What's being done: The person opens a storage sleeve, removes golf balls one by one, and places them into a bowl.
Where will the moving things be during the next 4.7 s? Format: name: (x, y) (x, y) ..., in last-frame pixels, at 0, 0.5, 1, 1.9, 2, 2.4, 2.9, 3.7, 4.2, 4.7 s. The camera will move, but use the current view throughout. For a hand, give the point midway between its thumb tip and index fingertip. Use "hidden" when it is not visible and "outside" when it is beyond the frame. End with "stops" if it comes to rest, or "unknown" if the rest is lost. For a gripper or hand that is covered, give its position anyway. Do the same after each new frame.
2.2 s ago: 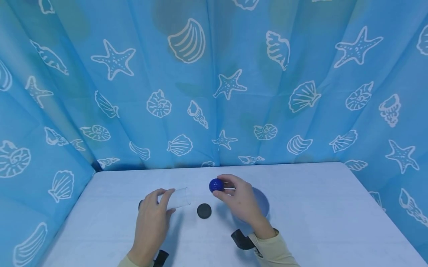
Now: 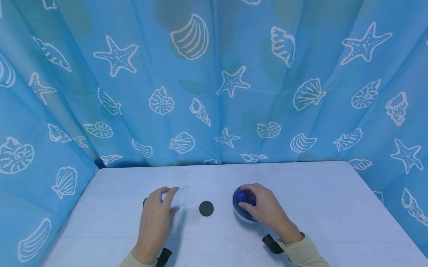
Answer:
right hand: (242, 193) (241, 195) (242, 198) (245, 194) (244, 192) (240, 188) (231, 182) (216, 179) (209, 182) (204, 185)

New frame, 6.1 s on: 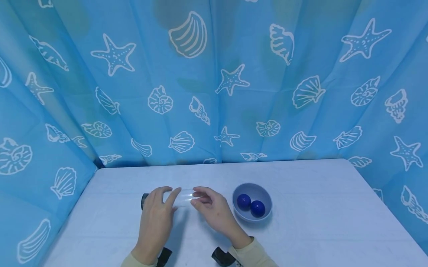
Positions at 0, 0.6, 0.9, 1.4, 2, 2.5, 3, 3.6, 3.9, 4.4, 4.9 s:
blue golf ball: hidden (171, 199) (191, 199) (193, 198) (198, 192) (204, 189) (216, 182) (231, 178) (236, 178) (245, 181) (250, 184)
right hand: (196, 190) (196, 192) (196, 192) (198, 191) (203, 185) (209, 182) (219, 178) (233, 174) (238, 174) (246, 176) (251, 178)

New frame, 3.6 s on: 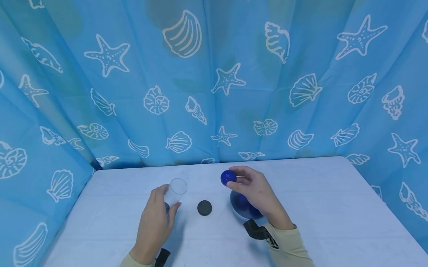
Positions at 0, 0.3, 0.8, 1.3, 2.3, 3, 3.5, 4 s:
blue golf ball: (228, 178) (233, 178) (242, 180) (248, 183) (250, 187) (249, 191) (247, 192) (246, 195)
right hand: (231, 174) (236, 173) (243, 175) (249, 178) (251, 184) (250, 187) (249, 189) (248, 190)

